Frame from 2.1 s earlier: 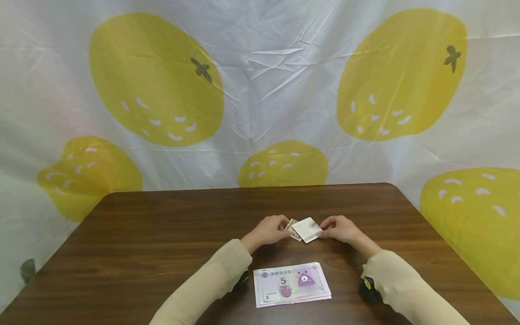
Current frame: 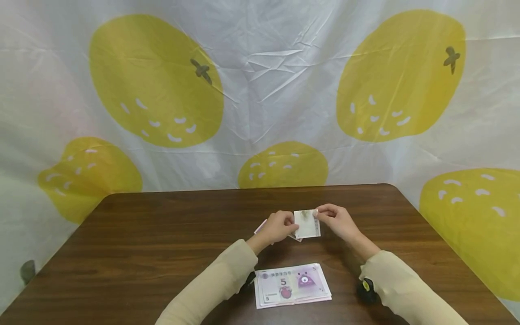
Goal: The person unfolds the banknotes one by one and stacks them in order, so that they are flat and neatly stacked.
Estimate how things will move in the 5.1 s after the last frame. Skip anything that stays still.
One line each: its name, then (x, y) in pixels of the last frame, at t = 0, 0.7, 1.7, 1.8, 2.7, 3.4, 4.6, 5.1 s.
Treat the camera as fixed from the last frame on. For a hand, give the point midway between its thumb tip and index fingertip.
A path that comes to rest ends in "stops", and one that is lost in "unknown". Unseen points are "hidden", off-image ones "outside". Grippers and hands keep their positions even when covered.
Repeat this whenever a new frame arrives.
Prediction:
pale green-white banknote: (307, 224) (301, 212) (298, 218) (298, 218) (301, 219) (290, 214) (293, 226) (297, 241)
left hand: (297, 224) (295, 219) (287, 212) (287, 211) (292, 218) (282, 219) (281, 214) (279, 223)
right hand: (315, 210) (313, 208) (312, 213) (312, 214) (312, 212) (310, 212) (311, 220) (312, 224)

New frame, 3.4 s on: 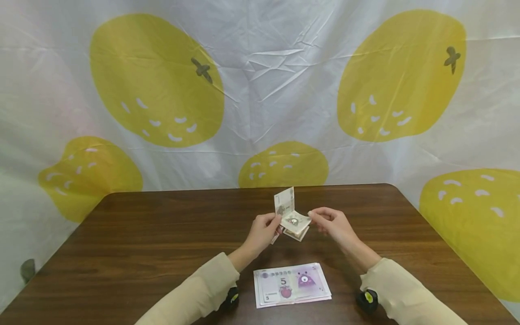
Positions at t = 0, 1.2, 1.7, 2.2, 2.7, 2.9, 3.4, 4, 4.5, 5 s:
pale green-white banknote: (290, 214) (294, 226) (297, 240) (298, 250) (298, 262) (297, 269) (293, 279) stops
left hand: (283, 219) (281, 214) (279, 222) (277, 233) (275, 246) (274, 252) (272, 260) (271, 265) (271, 266) (271, 258)
right hand: (310, 211) (312, 219) (312, 224) (311, 228) (308, 238) (307, 244) (305, 254) (306, 259) (307, 261) (306, 253)

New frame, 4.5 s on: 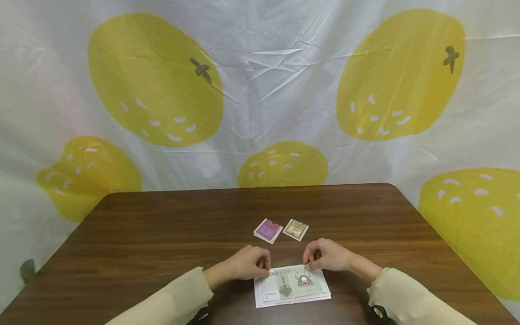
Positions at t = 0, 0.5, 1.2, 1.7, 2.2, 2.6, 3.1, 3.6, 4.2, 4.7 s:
purple banknote: (268, 231) (268, 231) (268, 231) (268, 231) (268, 231) (268, 231) (271, 233) (272, 239) (277, 238) (283, 231)
left hand: (270, 266) (270, 258) (259, 225) (257, 216) (260, 214) (265, 217) (268, 224) (268, 229) (269, 224) (273, 221)
right hand: (306, 260) (305, 252) (309, 223) (307, 214) (295, 217) (288, 223) (285, 225) (285, 229) (287, 225) (287, 213)

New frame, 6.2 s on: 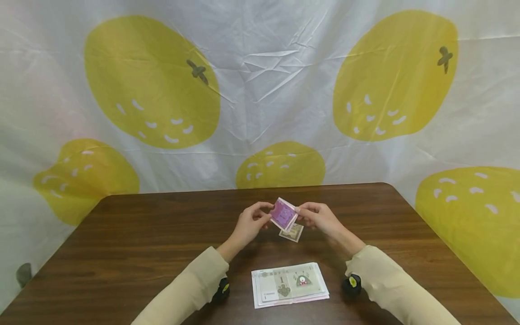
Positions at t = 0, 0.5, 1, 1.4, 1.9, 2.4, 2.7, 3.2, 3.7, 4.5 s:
purple banknote: (284, 214) (285, 212) (280, 209) (281, 207) (285, 219) (286, 229) (288, 241) (290, 260) (291, 276) (291, 282)
left hand: (275, 208) (281, 212) (273, 213) (275, 213) (268, 205) (272, 217) (274, 230) (274, 247) (273, 262) (272, 268)
right hand: (297, 209) (299, 205) (299, 205) (303, 205) (304, 209) (303, 216) (305, 225) (306, 239) (307, 253) (306, 260)

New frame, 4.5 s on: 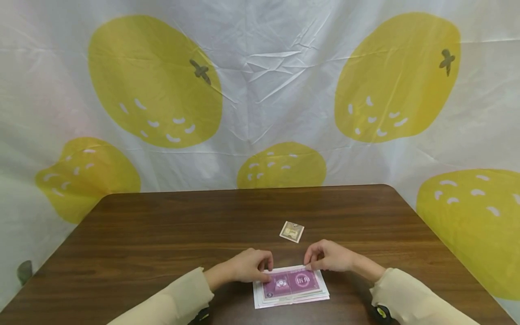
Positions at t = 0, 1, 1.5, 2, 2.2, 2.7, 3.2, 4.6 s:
left hand: (273, 268) (273, 267) (272, 238) (270, 225) (271, 222) (274, 220) (280, 221) (283, 227)
right hand: (307, 261) (307, 261) (312, 234) (314, 223) (313, 220) (313, 214) (307, 217) (303, 224)

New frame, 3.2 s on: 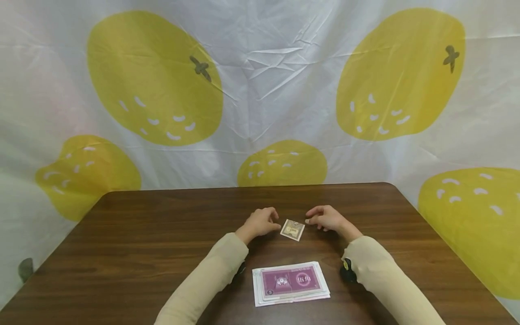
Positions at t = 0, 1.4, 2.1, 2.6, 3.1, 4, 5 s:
small brown banknote: (292, 229) (292, 228) (293, 222) (292, 214) (290, 210) (291, 213) (283, 208)
left hand: (281, 219) (283, 225) (285, 223) (285, 218) (284, 210) (283, 210) (276, 207)

